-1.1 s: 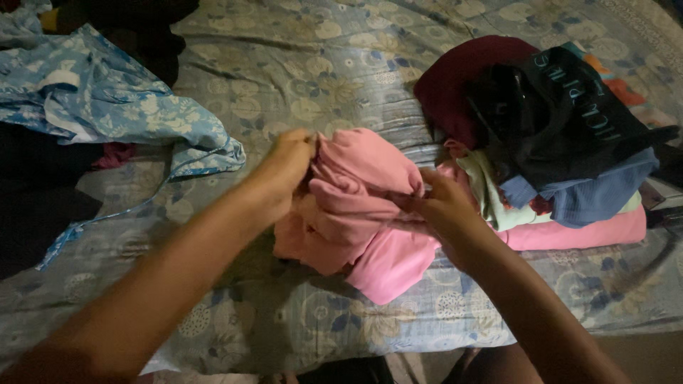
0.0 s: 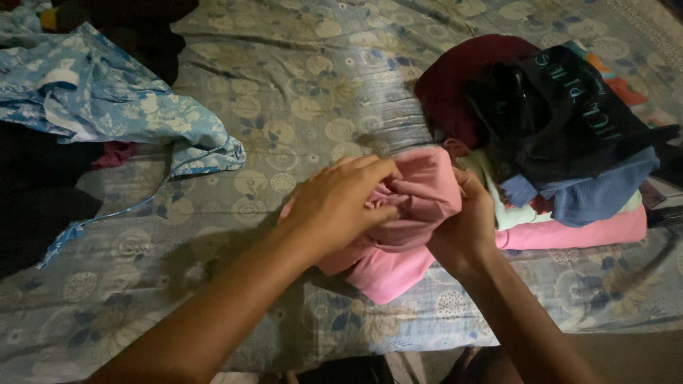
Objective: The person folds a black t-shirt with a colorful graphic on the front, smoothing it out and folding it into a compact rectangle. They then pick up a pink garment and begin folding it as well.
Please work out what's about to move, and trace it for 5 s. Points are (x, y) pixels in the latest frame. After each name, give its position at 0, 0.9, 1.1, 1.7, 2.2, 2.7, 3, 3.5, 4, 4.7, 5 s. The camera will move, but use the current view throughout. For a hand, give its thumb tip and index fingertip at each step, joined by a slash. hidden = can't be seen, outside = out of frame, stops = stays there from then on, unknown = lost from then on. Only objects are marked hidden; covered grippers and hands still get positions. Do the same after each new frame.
pink garment: (390, 222) (382, 225) (377, 233) (369, 223) (369, 217) (365, 221) (365, 221) (367, 212) (364, 208) (341, 212) (347, 233)
left hand: (394, 214)/(391, 178) (372, 167)/(360, 158) (383, 168)/(370, 157) (329, 194)/(337, 187) (344, 168)/(338, 180) (343, 158)/(349, 182) (339, 159)/(341, 176) (341, 216)/(343, 175) (279, 208)/(282, 192) (265, 207)/(270, 162) (357, 199)/(335, 185)
right hand: (447, 168)/(409, 162) (421, 171)/(433, 160) (394, 180)/(403, 174) (407, 185)/(385, 185) (401, 164)/(390, 162) (398, 184)/(394, 172) (397, 192)/(396, 185) (407, 171)/(412, 165) (439, 163)/(432, 152) (423, 169)/(417, 160) (387, 181)/(392, 183)

